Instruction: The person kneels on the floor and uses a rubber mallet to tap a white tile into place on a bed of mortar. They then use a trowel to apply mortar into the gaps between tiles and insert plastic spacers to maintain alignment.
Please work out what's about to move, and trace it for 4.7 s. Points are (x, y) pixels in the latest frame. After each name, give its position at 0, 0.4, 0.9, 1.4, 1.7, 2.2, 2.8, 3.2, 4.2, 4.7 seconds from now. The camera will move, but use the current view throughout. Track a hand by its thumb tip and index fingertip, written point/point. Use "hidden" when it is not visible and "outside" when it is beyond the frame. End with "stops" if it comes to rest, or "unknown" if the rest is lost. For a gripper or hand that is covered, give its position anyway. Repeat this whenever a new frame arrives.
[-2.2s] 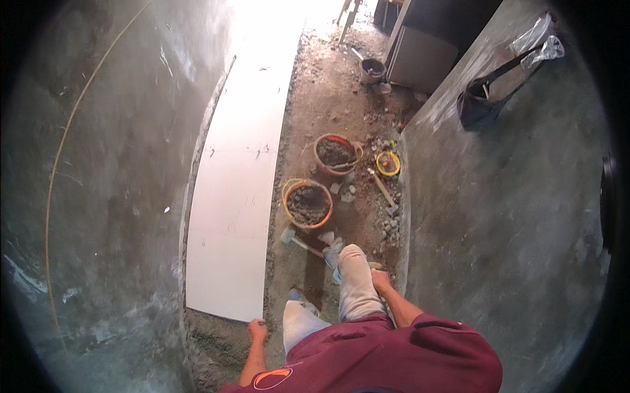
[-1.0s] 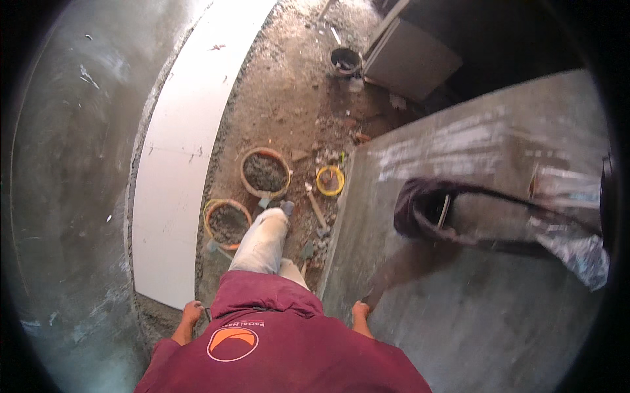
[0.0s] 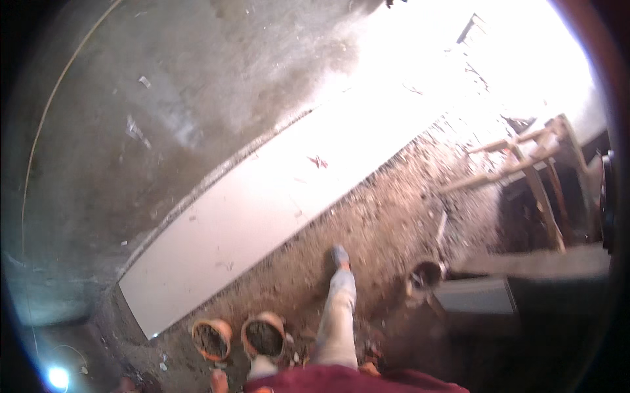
bunch of brown spacer strips: (318, 161) (318, 161) (317, 161) (325, 161) (320, 180) (262, 357) outside outside outside (132, 374)
left hand: (228, 360)/(228, 360) (293, 322)/(292, 325) (310, 338)/(310, 344) (321, 351)/(323, 356) (342, 388)/(346, 391) (252, 387)/(255, 377) outside outside (134, 392)/(138, 390) (127, 365)/(131, 367)
right hand: (358, 357)/(360, 360) (349, 198)/(357, 191) (324, 168)/(320, 160) (328, 168)/(332, 162) (322, 179)/(326, 176) (272, 355)/(272, 355) outside outside outside (133, 374)/(138, 375)

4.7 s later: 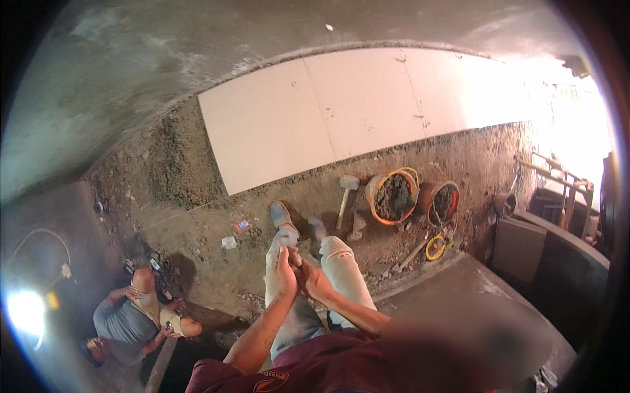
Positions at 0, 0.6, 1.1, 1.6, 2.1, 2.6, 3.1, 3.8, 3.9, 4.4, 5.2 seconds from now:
rubber mallet with wooden handle: (346, 194) (346, 194) (346, 194) (351, 190) (340, 164) (310, 144) (307, 126) (292, 135) (292, 132) (322, 164) (353, 196)
bunch of brown spacer strips: (297, 267) (341, 156) (352, 122) stops
single brown spacer strip: hidden (334, 137) (317, 111) hidden hidden hidden hidden hidden hidden hidden (330, 173)
left hand: (281, 247)/(293, 251) (335, 133)/(335, 135) (323, 112)/(322, 110) (323, 158)/(335, 154) (303, 155)/(308, 140) (287, 154)/(285, 126) (283, 146)/(275, 120) (272, 130)/(261, 107) (272, 135)/(264, 111) (294, 158)/(296, 139) (329, 170)/(331, 168)
right hand: (296, 268)/(298, 265) (336, 150)/(335, 153) (351, 175)/(361, 170) (343, 208)/(348, 210) (333, 187)/(335, 181) (314, 167)/(321, 154) (312, 154)/(319, 140) (300, 158)/(304, 144) (302, 162)/(307, 147) (323, 188)/(328, 180) (331, 178)/(332, 174)

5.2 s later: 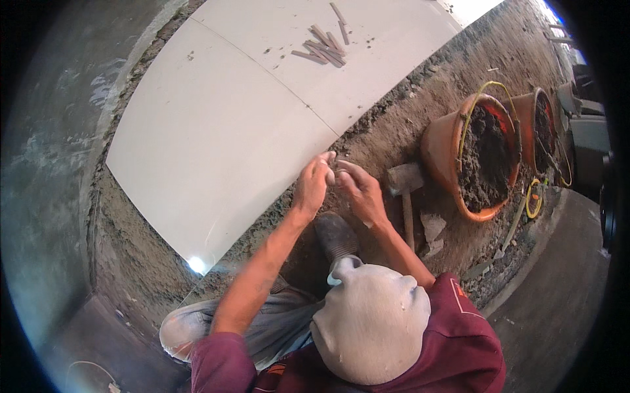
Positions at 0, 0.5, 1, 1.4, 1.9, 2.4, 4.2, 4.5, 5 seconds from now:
single brown spacer strip: (334, 165) (306, 159) (310, 154) (311, 157) (316, 160) (317, 152) (311, 110) (299, 102) (313, 109)
left hand: (326, 161)/(331, 154) (291, 149)/(290, 144) (282, 155)/(287, 155) (299, 158)/(303, 155) (299, 162)/(305, 160) (307, 156)/(305, 150) (273, 170)/(256, 135) (268, 163)/(250, 131) (265, 160)/(246, 129)
right hand: (342, 176)/(341, 165) (311, 170)/(309, 170) (326, 164)/(320, 154) (312, 167)/(314, 160) (314, 168)/(315, 156) (321, 156)/(321, 146) (314, 117)/(315, 115) (308, 116)/(309, 118) (318, 141)/(327, 124)

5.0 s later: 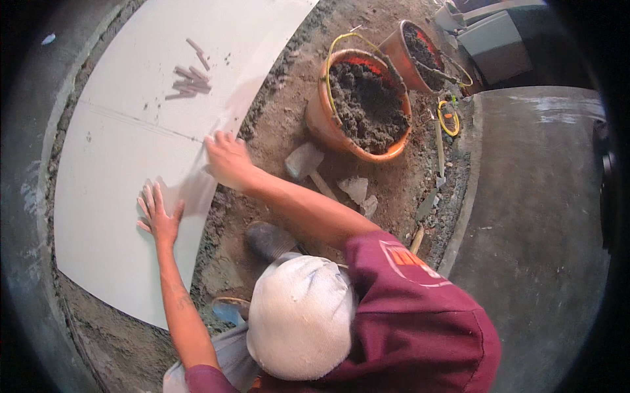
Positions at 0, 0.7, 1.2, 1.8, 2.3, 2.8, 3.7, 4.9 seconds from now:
pointed steel trowel: (424, 211) (424, 210) (321, 205) (252, 137) (247, 146) (224, 149) (250, 134) (225, 156)
left hand: (182, 204)/(155, 184) (159, 194)/(147, 181) (208, 140)/(213, 135) (205, 140)/(208, 140) (203, 135)/(208, 137) (205, 135)/(210, 135) (204, 137)/(207, 140) (204, 140)/(208, 139)
right hand: (214, 165)/(215, 147) (411, 237)/(421, 233) (356, 240)/(358, 226) (310, 140)/(299, 119) (304, 135)/(288, 116) (273, 127)/(257, 117) (300, 119)/(289, 106) (277, 141)/(262, 126)

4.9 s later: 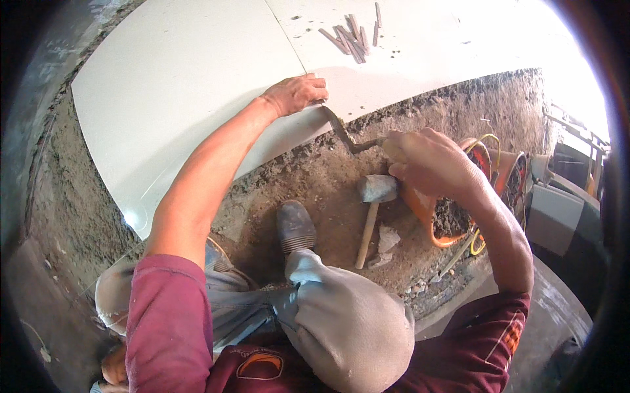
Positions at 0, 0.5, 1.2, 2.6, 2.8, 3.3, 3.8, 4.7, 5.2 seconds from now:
pointed steel trowel: (346, 138) (384, 136) (438, 73) (409, 10) (342, 19) (316, 46) (291, 72) (290, 63) outside
single brown spacer strip: hidden hidden (371, 112) (323, 93) (296, 105) (296, 122) (280, 141) (286, 122) (186, 43)
left hand: (319, 96)/(322, 98) (321, 75)/(330, 60) (363, 109)/(362, 101) (295, 107)/(305, 91) (284, 121)/(291, 105) (274, 133)/(282, 128) (283, 150)/(282, 140) (281, 125)/(280, 124) (187, 45)/(186, 42)
right hand: (399, 171)/(394, 144) (430, 186)/(433, 166) (384, 126)/(398, 115) (337, 90)/(342, 83) (304, 109)/(310, 103) (307, 124)/(314, 112) (292, 153)/(297, 138) (295, 124)/(298, 118) (291, 30)/(302, 29)

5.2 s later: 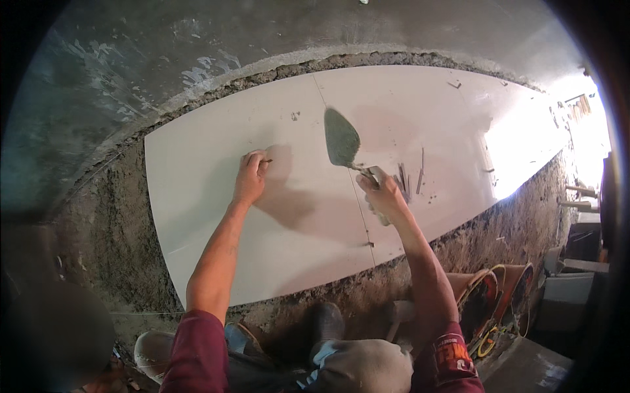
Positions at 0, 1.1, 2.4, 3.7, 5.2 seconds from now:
pointed steel trowel: (345, 145) (338, 119) (338, 118) (334, 114) (389, 201)
single brown spacer strip: (267, 160) (281, 116) (322, 95) (324, 97) (325, 102)
left hand: (268, 164)/(266, 159) (280, 118)/(282, 115) (313, 94)/(323, 94) (317, 97)/(324, 96) (320, 102)/(327, 96)
right hand: (359, 183)/(366, 179) (371, 143)/(377, 133) (372, 140)/(376, 128) (373, 135)/(375, 126) (420, 254)/(420, 228)

